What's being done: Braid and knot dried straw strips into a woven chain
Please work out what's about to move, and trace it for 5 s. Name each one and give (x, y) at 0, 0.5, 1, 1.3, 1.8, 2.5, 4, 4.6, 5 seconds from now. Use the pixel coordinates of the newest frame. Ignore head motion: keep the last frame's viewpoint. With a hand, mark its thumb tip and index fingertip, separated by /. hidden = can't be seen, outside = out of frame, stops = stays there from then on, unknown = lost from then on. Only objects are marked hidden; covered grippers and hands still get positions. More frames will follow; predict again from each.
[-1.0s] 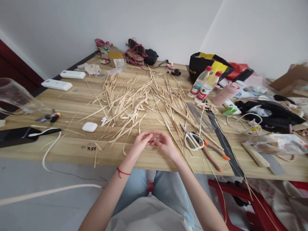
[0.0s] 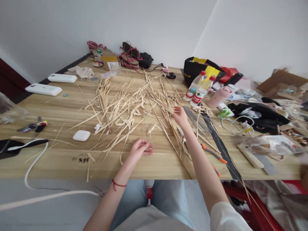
orange and grey pliers: (208, 153) (208, 153) (205, 148) (203, 147) (229, 142) (213, 131) (187, 153) (201, 161) (192, 163)
long dried straw strip: (163, 122) (173, 133) (175, 135) (175, 135) (186, 127) (172, 128) (161, 143) (182, 120) (176, 122)
small metal wire ring: (149, 147) (149, 146) (150, 146) (149, 146) (149, 147) (135, 144) hidden hidden hidden
left hand: (150, 144)/(148, 144) (149, 144)/(148, 145) (150, 144)/(149, 146) (149, 144)/(148, 145) (148, 144)/(148, 146) (136, 148)/(136, 144) (183, 143)/(181, 146) (176, 128)/(172, 131) unknown
right hand: (174, 114)/(174, 107) (212, 153)/(211, 146) (209, 158)/(202, 145) (209, 150)/(203, 145) (232, 143)/(229, 143) (212, 134)/(208, 128) (186, 153)/(182, 132) (199, 163)/(192, 147) (194, 173)/(188, 154)

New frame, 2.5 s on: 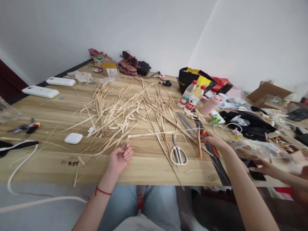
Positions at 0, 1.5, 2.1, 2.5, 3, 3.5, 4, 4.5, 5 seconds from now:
orange and grey pliers: (203, 137) (176, 158) (190, 166) (181, 168) (164, 176) (158, 168) (157, 158) (156, 155) (156, 154)
long dried straw strip: (164, 133) (151, 147) (173, 125) (167, 127) stops
small metal wire ring: (126, 148) hidden hidden hidden (141, 155) (151, 145) (150, 146) stops
left hand: (126, 152)/(127, 148) (171, 147)/(170, 151) (167, 133)/(163, 136) unknown
right hand: (203, 140)/(198, 134) (176, 158)/(173, 137) (188, 169)/(182, 152) (183, 178)/(178, 159) (167, 191)/(158, 166) (156, 184)/(153, 166) (165, 175)/(159, 148) (163, 168)/(155, 146) (165, 163)/(155, 151)

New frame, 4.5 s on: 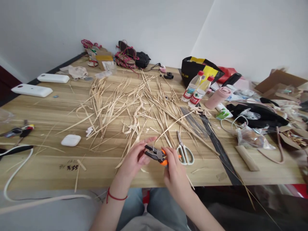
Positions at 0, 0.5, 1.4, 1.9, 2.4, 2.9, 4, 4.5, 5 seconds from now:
orange and grey pliers: (163, 158) (162, 158) (160, 164) (155, 170) (154, 169) (154, 170) (164, 164) (163, 159) (161, 153)
small metal wire ring: (154, 150) (153, 150) (153, 153) (148, 157) (147, 159) hidden (161, 142) (161, 137) hidden
left hand: (148, 144)/(156, 141) (149, 146)/(156, 143) (152, 168)/(155, 154) (146, 151)/(153, 152) (144, 151)/(152, 154) unknown
right hand: (170, 172)/(161, 148) (172, 166)/(161, 153) (168, 177)/(156, 164) (163, 184)/(151, 163) (162, 181)/(150, 157) (160, 180)/(151, 158) (161, 176)/(156, 164) (150, 166)/(155, 163) (149, 160)/(155, 159)

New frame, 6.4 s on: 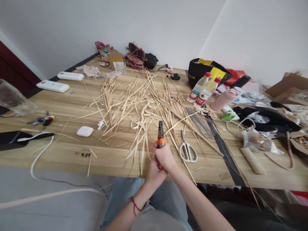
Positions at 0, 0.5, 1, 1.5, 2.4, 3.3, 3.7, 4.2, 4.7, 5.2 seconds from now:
orange and grey pliers: (161, 141) (167, 144) (174, 151) (176, 156) (181, 167) (196, 164) (200, 152) (188, 162) (198, 149) (199, 146)
small metal wire ring: hidden hidden (171, 131) (171, 132) (173, 141) (171, 136) (166, 140) (163, 135) (168, 134) (171, 135)
left hand: (172, 169)/(167, 156) (168, 183)/(171, 160) (160, 120)/(172, 127) (170, 130)/(173, 129) (175, 136)/(176, 138) (172, 135)/(175, 137) (171, 142)/(169, 134) (162, 136)/(164, 131) (167, 134)/(168, 131) (171, 135)/(170, 133)
right hand: (153, 149)/(157, 147) (157, 148)/(161, 149) (166, 157)/(170, 158) (171, 163)/(173, 162) (180, 174)/(179, 171) (199, 172)/(194, 164) (202, 159)/(199, 151) (196, 172)/(184, 161) (204, 150)/(192, 141) (203, 146)/(196, 137)

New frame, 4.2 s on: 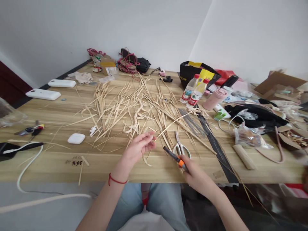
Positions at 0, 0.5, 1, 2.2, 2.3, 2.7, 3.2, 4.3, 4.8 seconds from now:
orange and grey pliers: (180, 163) (188, 149) (189, 147) (195, 144) (195, 145) (195, 148) (194, 149) (196, 151) (196, 153)
small metal wire ring: (154, 137) (158, 136) (161, 137) (170, 147) (170, 147) (171, 149) (171, 152) (172, 153) (172, 156)
left hand: (153, 139)/(155, 134) (157, 136)/(158, 133) (161, 137)/(160, 135) (171, 150)/(164, 150) (171, 149)/(164, 150) (171, 150)/(164, 150) (172, 153)/(166, 153) (172, 154)/(167, 156) (172, 156)/(170, 158)
right hand: (189, 173)/(176, 162) (194, 150)/(183, 142) (193, 146)/(186, 138) (196, 139)/(193, 137) (196, 141)/(192, 138) (200, 146)/(194, 145) (200, 150)/(194, 148) (201, 150)/(195, 149) (200, 150)/(194, 151)

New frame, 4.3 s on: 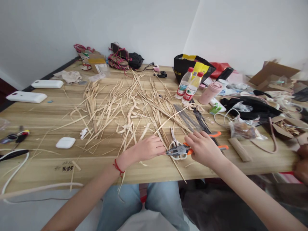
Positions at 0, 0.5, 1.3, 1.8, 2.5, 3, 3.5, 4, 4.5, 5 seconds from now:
orange and grey pliers: (191, 148) (190, 151) (191, 153) (193, 157) (193, 163) (193, 160) (193, 161) stops
left hand: (166, 153)/(161, 155) (166, 156)/(165, 157) (170, 163)/(164, 158) (170, 159)/(165, 158) (170, 158)/(164, 157) (170, 160)/(165, 160) (169, 161)/(165, 160) (169, 161)/(164, 160) (171, 163)/(164, 161) (172, 159)/(165, 158)
right hand: (195, 147)/(190, 146) (195, 148)/(189, 148) (195, 150)/(190, 151) (196, 155)/(192, 156) (197, 161)/(193, 161) (198, 160)/(192, 156) (199, 160)/(193, 158) stops

